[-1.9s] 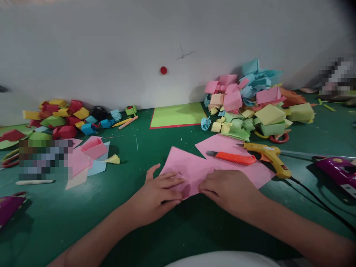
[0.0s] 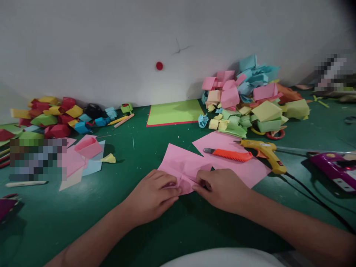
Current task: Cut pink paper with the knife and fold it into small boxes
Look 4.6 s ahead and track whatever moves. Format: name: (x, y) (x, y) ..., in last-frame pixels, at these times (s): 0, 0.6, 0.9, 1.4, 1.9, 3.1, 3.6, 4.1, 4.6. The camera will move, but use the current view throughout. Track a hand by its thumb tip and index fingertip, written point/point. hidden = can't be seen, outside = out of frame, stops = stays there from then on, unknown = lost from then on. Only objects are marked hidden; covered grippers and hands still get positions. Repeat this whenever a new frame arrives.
left hand: (176, 196)/(181, 193) (175, 192)/(180, 188) (174, 193)/(183, 188) (173, 192)/(184, 186) (175, 196)/(182, 188) (177, 203)/(181, 189) (179, 206)/(187, 188) (175, 199)/(179, 197) (173, 198)/(175, 200)
right hand: (196, 185)/(202, 187) (197, 185)/(189, 182) (197, 184)/(188, 182) (196, 183)/(186, 180) (195, 187)/(187, 184) (208, 185)/(205, 188) (200, 192)/(191, 190) (198, 187)/(193, 190) (203, 181)/(206, 188)

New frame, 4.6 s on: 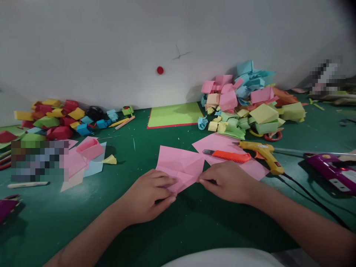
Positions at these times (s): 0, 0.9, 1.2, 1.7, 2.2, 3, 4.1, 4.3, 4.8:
pink folded paper sheet: (179, 168) (179, 169) (178, 169) (178, 169) (179, 168) (181, 169) (185, 173) stops
left hand: (174, 198)/(176, 200) (170, 196)/(176, 199) (174, 198)/(173, 199) (173, 197)/(172, 199) (172, 195)/(171, 196) (163, 186)/(170, 189) (169, 194)/(183, 192) (169, 194)/(182, 193) (173, 200)/(185, 195)
right hand: (203, 181)/(206, 189) (202, 183)/(206, 190) (196, 192)/(189, 191) (204, 183)/(205, 189) (208, 180)/(207, 184) (213, 169)/(213, 168) (212, 196)/(200, 204) (209, 196)/(201, 205) (197, 178)/(185, 172)

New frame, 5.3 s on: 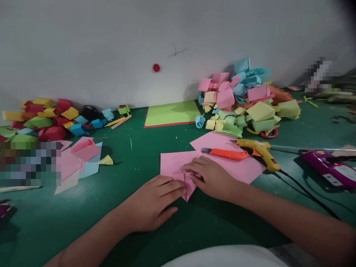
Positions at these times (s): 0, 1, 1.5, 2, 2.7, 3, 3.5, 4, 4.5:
left hand: (175, 208)/(188, 194) (176, 211)/(191, 201) stops
right hand: (193, 175)/(182, 171) (189, 173)/(181, 172) (194, 189)/(187, 189) (205, 184)/(202, 189) (202, 198)/(196, 201) (208, 180)/(204, 185) (201, 199)/(196, 203) (209, 182)/(206, 188) (209, 179)/(206, 183)

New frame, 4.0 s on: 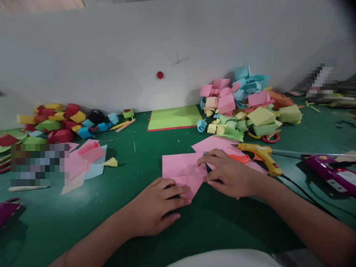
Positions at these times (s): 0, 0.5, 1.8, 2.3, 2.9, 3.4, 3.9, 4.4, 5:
left hand: (177, 215)/(191, 204) (177, 214)/(191, 203) (177, 214)/(189, 204) (174, 210)/(185, 205) (166, 193)/(177, 191) (167, 194)/(172, 192) (170, 192)/(177, 184) stops
right hand: (210, 184)/(208, 190) (210, 182)/(208, 186) (206, 192)/(201, 196) (206, 189)/(200, 192) (206, 194)/(199, 196) (203, 191)/(191, 181) (201, 210)/(188, 187) (197, 207)/(186, 192) (196, 193)/(187, 191)

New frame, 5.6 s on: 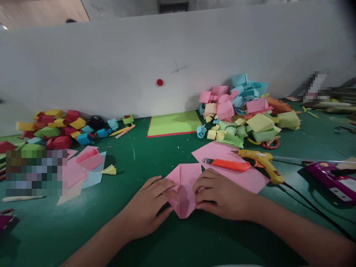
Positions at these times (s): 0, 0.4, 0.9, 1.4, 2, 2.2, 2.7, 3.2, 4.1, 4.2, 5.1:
left hand: (170, 206)/(180, 194) (172, 205)/(181, 193) (173, 203)/(180, 193) (173, 204)/(181, 195) (174, 214)/(186, 210) (175, 220)/(190, 212) (177, 219)/(189, 213) (177, 221)/(185, 218) (177, 221)/(187, 214) (176, 221)/(187, 214) (172, 223)/(183, 221)
right hand: (196, 206)/(197, 207) (190, 194)/(192, 192) (188, 190)/(185, 183) (189, 190)/(184, 182) (190, 189)/(184, 181) (189, 189)/(184, 181) (189, 189)/(185, 181) (194, 215)/(191, 212) (207, 188)/(209, 194) (208, 188)/(209, 193) (210, 180)/(205, 181)

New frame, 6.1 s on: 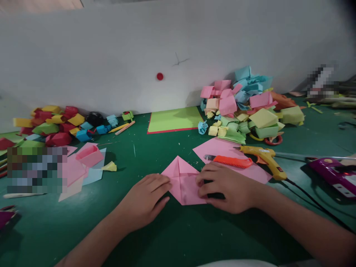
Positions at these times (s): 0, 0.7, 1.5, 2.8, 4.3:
left hand: (167, 196)/(174, 188) (170, 202)/(178, 183) (170, 204)/(180, 184) (172, 209)/(181, 186) (182, 233)/(193, 203)
right hand: (208, 199)/(203, 200) (202, 209)/(195, 203) (205, 197)/(195, 200) (192, 188)/(198, 193) (190, 178)/(193, 180)

